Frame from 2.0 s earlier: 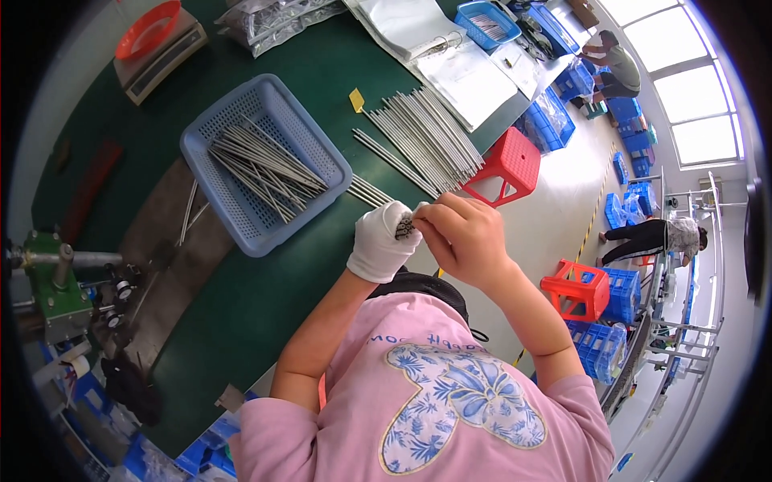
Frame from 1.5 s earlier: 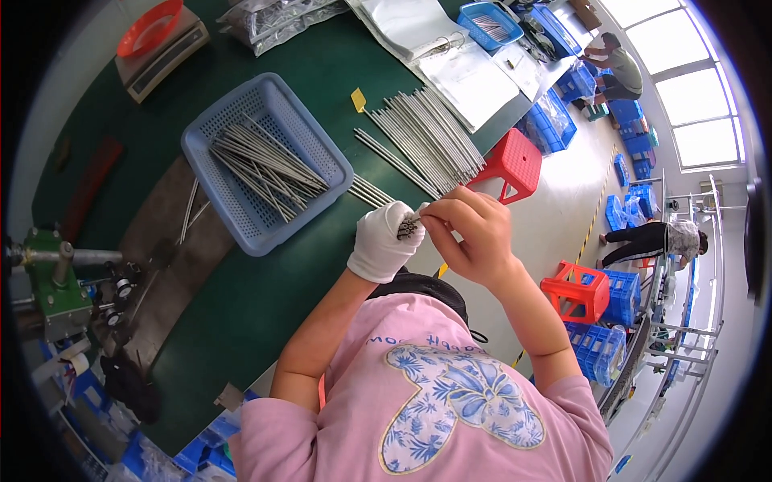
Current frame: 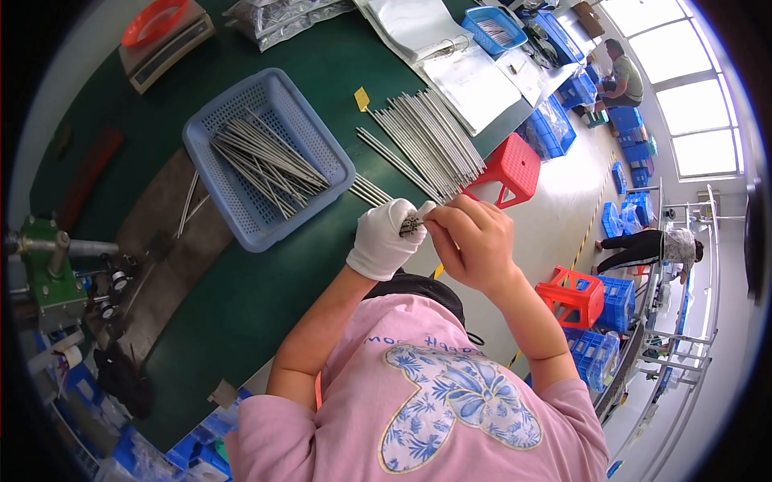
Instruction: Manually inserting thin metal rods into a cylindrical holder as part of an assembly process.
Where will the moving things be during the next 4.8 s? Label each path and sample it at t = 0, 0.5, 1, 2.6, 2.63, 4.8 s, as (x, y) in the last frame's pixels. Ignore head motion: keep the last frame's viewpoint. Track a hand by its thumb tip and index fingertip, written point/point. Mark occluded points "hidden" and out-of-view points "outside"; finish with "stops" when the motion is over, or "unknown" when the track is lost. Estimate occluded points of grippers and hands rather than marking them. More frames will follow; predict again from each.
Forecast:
bundle of thin metal rods: (409, 224) (409, 224) (409, 223) (408, 226) (409, 225) (384, 200)
left hand: (425, 220)/(409, 219) (425, 221)/(410, 218) (430, 215)/(409, 219) (428, 219)/(411, 221) (428, 220)/(411, 221) (327, 145)/(332, 154)
right hand: (428, 223)/(436, 219) (427, 225)/(433, 223) (441, 219)/(443, 215) (424, 229)/(429, 224) (423, 229)/(428, 224) (400, 251)/(412, 241)

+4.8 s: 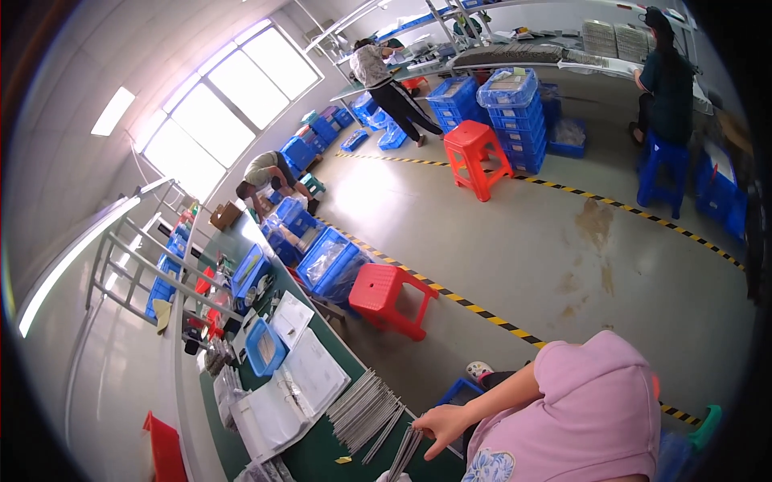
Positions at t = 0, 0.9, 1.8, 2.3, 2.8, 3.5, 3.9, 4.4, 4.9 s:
bundle of thin metal rods: (405, 453) (415, 440) (407, 452) (401, 458) (415, 466) stops
left hand: outside/(382, 480) (399, 475)/outside unknown
right hand: (430, 456)/(427, 441) outside/(403, 480) (413, 452)/(418, 451) (420, 463)/(408, 465) (392, 470)/(389, 471) (393, 472)/(387, 472) (387, 473)/(382, 474) stops

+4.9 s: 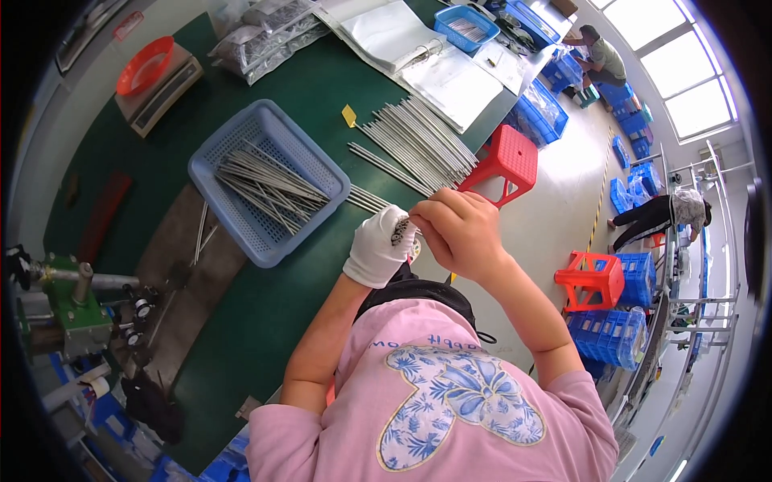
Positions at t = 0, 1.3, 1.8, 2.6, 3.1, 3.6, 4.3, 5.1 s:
bundle of thin metal rods: (399, 231) (396, 231) (398, 230) (401, 229) (400, 229) (401, 228) (389, 216) (276, 187)
small thin metal pin: hidden hidden hidden hidden (406, 235) (453, 235) (513, 235) (503, 300)
left hand: (416, 225)/(406, 220) (413, 226)/(405, 220) (415, 227)/(406, 220) (417, 231)/(406, 220) (418, 225)/(405, 221) (418, 225)/(405, 222) (455, 222)/(421, 225) (308, 209)/(301, 210)
right hand: (416, 217)/(417, 213) (414, 223)/(422, 221) (415, 225)/(417, 221) (415, 230)/(422, 226) (414, 239)/(422, 234) (414, 234)/(415, 228) (525, 239)/(527, 237) (512, 300)/(510, 302)

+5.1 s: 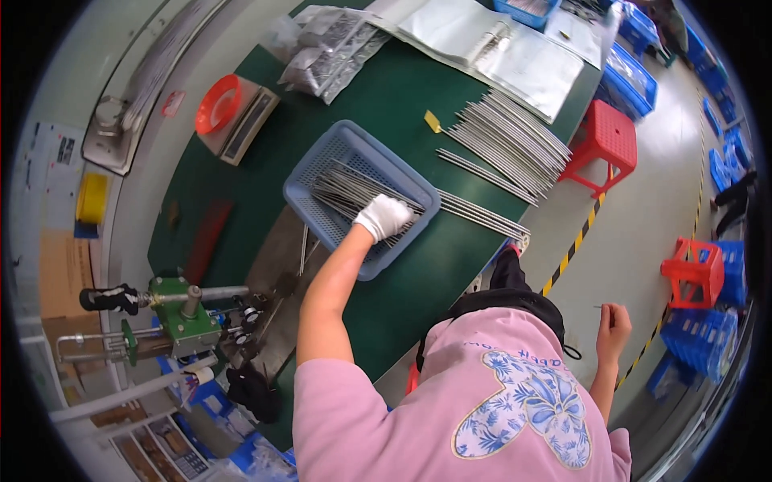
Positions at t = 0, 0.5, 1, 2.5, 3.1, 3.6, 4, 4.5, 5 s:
bundle of thin metal rods: (487, 176) (487, 176) (486, 178) (471, 221) (487, 244) (493, 244) (498, 243) stops
small thin metal pin: (598, 306) (588, 298) (586, 304) (581, 291) (497, 249) stops
left hand: (406, 217)/(400, 218) (404, 226)/(406, 217) (465, 215)/(494, 183) (485, 200)/(475, 215) (508, 229)/(494, 235) (514, 238)/(500, 235) stops
right hand: (606, 306)/(605, 308) (594, 297)/(594, 299) (591, 305)/(591, 308) (589, 292)/(590, 294) (506, 250)/(510, 243) (505, 261)/(506, 254) (508, 259)/(507, 252) (515, 244)/(517, 238) (514, 246)/(514, 242)

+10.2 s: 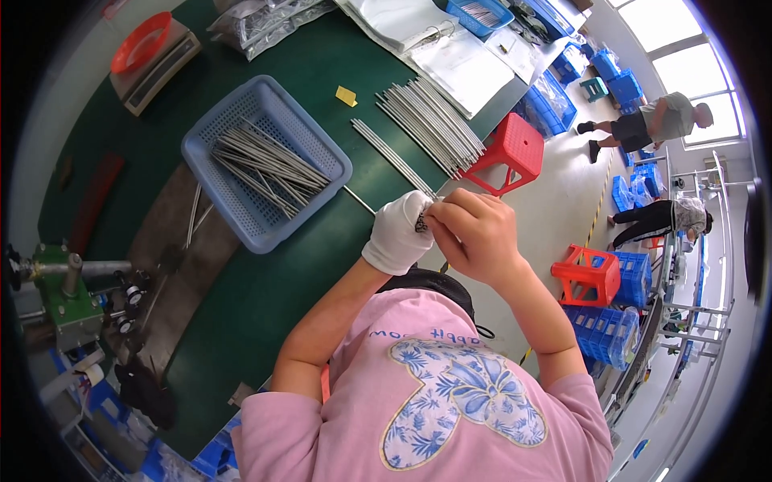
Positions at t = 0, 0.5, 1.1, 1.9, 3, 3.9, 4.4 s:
bundle of thin metal rods: (422, 221) (421, 218) (424, 220) (419, 221) (464, 214) (547, 128) (521, 61)
small brass-handled gauge tool: (503, 49) (503, 49) (503, 49) (503, 49) (503, 49) (503, 49) (485, 58)
left hand: (439, 216)/(428, 212) (437, 213)/(425, 210) (438, 216)/(427, 212) (435, 214)/(426, 210) (479, 218)/(473, 214) (554, 127)/(548, 133) (521, 56)/(522, 63)
right hand: (434, 220)/(435, 214) (438, 210)/(441, 207) (439, 213)/(442, 210) (432, 218)/(433, 211) (513, 208)/(513, 205) (564, 109)/(560, 110) (485, 68)/(483, 67)

